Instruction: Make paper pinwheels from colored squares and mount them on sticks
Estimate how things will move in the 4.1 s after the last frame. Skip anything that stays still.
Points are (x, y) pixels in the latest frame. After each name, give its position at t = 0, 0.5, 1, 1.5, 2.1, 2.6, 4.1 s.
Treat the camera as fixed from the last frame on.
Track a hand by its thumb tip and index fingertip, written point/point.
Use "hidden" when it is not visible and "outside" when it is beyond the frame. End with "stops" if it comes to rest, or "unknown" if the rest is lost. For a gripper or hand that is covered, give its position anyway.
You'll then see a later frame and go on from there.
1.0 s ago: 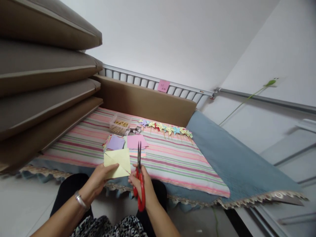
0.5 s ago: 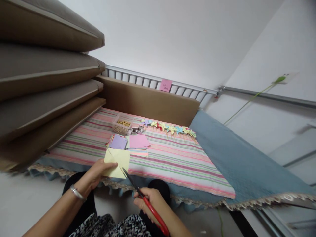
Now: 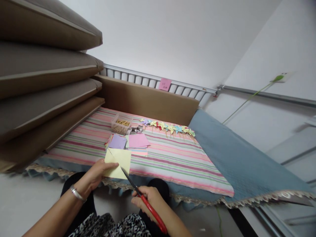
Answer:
yellow paper square (pinwheel): (118, 163) (118, 163) (117, 167) (130, 175) (127, 167) (116, 162) (120, 165)
red-handled scissors: (142, 197) (141, 196) (152, 191) (147, 171) (146, 170) hidden (144, 200)
left hand: (120, 164)/(121, 162) (120, 164)/(122, 162) (118, 168)/(120, 166) (129, 174)/(132, 172) (129, 167)/(130, 162) (119, 163)/(119, 159) (122, 166)/(123, 162)
right hand: (132, 201)/(131, 199) (130, 200)/(131, 200) (148, 200)/(144, 189) (139, 175)/(139, 164) (137, 167)/(141, 160) unknown

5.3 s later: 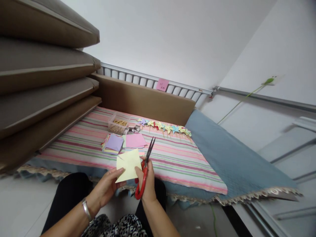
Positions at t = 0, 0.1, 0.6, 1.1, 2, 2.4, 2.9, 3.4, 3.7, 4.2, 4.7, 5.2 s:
yellow paper square (pinwheel): (128, 165) (125, 166) (116, 164) (117, 165) (118, 165) (119, 162) (119, 139) (129, 131) (129, 133) (130, 134) (131, 133) (132, 129)
red-handled scissors: (145, 169) (142, 169) (142, 196) (141, 201) (140, 195) (141, 195) (154, 161) (155, 156) stops
left hand: (124, 168)/(126, 167) (125, 168)/(128, 167) (117, 164)/(117, 162) (118, 164)/(118, 162) (120, 163)/(121, 162) (119, 160)/(120, 158) (119, 139)/(119, 137) (129, 130)/(130, 130) (130, 132)/(131, 133) (131, 133)/(132, 134) (131, 133)/(131, 133) (126, 127)/(131, 129)
right hand: (137, 167)/(140, 159) (134, 168)/(138, 160) (130, 197)/(130, 192) (132, 203)/(130, 204) (130, 201)/(130, 202) (135, 202)/(132, 201) (155, 160)/(152, 153) (143, 131)/(142, 131) (137, 127)/(135, 129) (135, 130)/(135, 130) (136, 130)/(135, 132) (137, 132)/(133, 129)

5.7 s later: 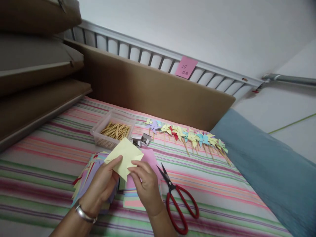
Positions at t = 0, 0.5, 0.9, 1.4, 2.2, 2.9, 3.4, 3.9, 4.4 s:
yellow paper square (pinwheel): (124, 157) (128, 162) (130, 163) (130, 162) (141, 168) (140, 167) (131, 161) stops
left hand: (124, 158)/(125, 152) (130, 159)/(132, 156) (132, 161)/(133, 157) (135, 164)/(135, 160) (141, 170)/(143, 166) (140, 170)/(142, 165) (132, 161)/(132, 157) stops
right hand: (133, 171)/(127, 170) (133, 171)/(133, 173) (135, 169)/(134, 172) (136, 168)/(135, 171) (143, 166)/(148, 156) (143, 165)/(148, 156) (144, 162)/(148, 156) (133, 169)/(132, 172) (136, 166)/(135, 169)

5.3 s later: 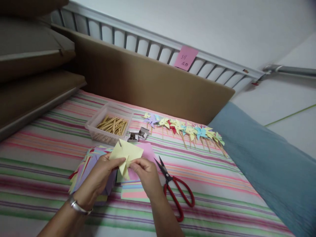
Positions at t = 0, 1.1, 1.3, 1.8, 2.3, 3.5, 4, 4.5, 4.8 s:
yellow paper square (pinwheel): (126, 156) (129, 158) (129, 159) (133, 171) (136, 161) (128, 159) (130, 160) (130, 160) (130, 165)
left hand: (127, 158)/(127, 155) (133, 162)/(132, 159) (131, 161)/(131, 158) (135, 174)/(134, 175) (137, 164)/(137, 164) (129, 162)/(128, 163) (131, 164)/(128, 167) (132, 164)/(128, 168) (129, 170)/(127, 171)
right hand: (131, 163)/(128, 166) (133, 162)/(134, 169) (134, 162)/(135, 164) (137, 175)/(134, 153) (139, 165)/(140, 150) (131, 167)/(132, 171) (132, 166)/(134, 171) (132, 166)/(132, 171) (141, 165)/(144, 149)

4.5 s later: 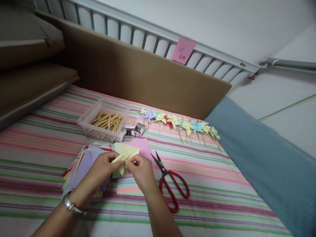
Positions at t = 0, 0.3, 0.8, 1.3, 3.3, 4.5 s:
yellow paper square (pinwheel): (125, 156) (125, 160) (128, 169) (133, 159) (127, 162) (123, 156)
left hand: (126, 160)/(123, 164) (123, 165)/(121, 167) (129, 173)/(127, 172) (132, 161)/(133, 162) unknown
right hand: (127, 161)/(127, 166) (135, 161)/(140, 144) (132, 173)/(128, 151) (133, 161)/(136, 145) (126, 166)/(130, 168) (130, 158)/(135, 146)

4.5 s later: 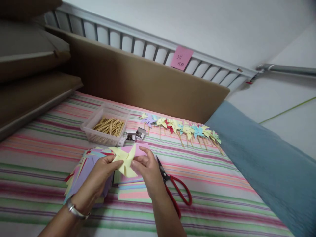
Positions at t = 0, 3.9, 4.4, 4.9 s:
yellow paper square (pinwheel): (125, 161) hidden hidden (75, 143)
right hand: (131, 162)/(136, 150) (141, 165)/(138, 166) (141, 164)/(138, 164) (138, 166)/(134, 167)

